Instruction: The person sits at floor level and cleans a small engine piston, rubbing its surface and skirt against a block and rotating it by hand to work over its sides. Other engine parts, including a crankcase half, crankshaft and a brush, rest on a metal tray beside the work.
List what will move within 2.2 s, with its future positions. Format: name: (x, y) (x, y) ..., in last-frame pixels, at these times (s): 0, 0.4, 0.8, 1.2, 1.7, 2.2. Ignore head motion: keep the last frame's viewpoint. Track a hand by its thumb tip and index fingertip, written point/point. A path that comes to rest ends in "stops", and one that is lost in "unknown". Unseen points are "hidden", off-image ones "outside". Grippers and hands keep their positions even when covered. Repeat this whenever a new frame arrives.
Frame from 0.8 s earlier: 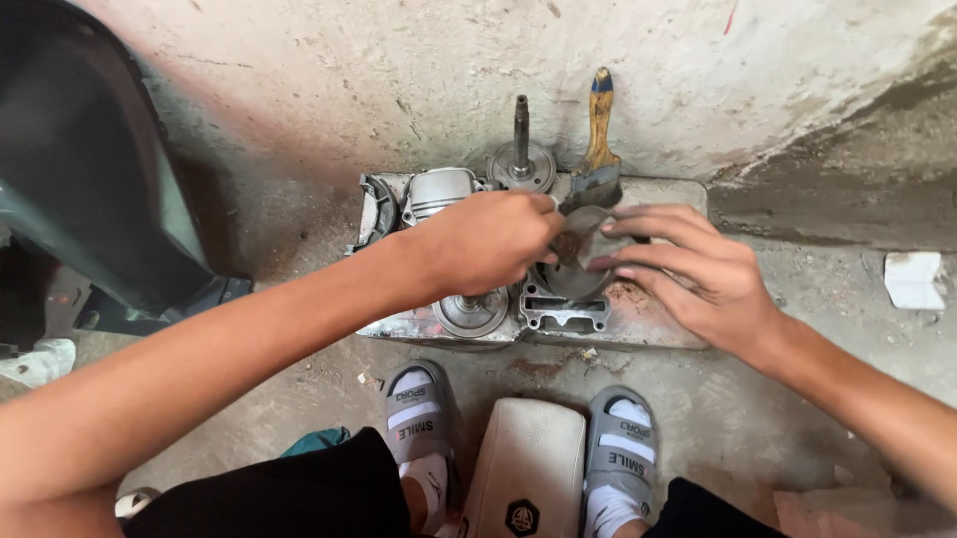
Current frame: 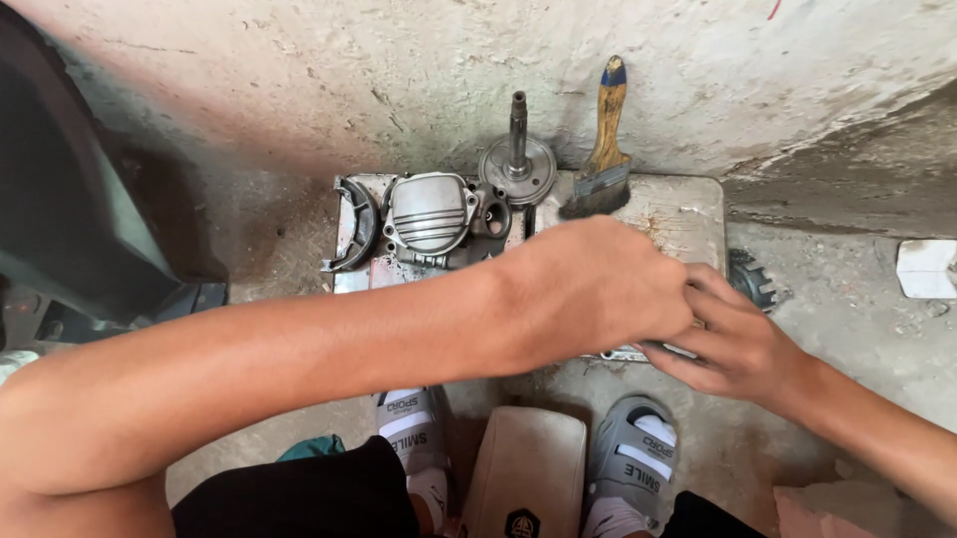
left hand: (626, 306)/(627, 309) (615, 296)/(603, 298) (594, 290)/(611, 281) (568, 323)/(660, 251) (564, 348)/(641, 233) (559, 339)/(600, 215)
right hand: (646, 347)/(641, 326) (633, 340)/(625, 317) (633, 338)/(625, 314) (619, 329)/(606, 305) (616, 325)/(605, 303) (619, 339)/(594, 309)

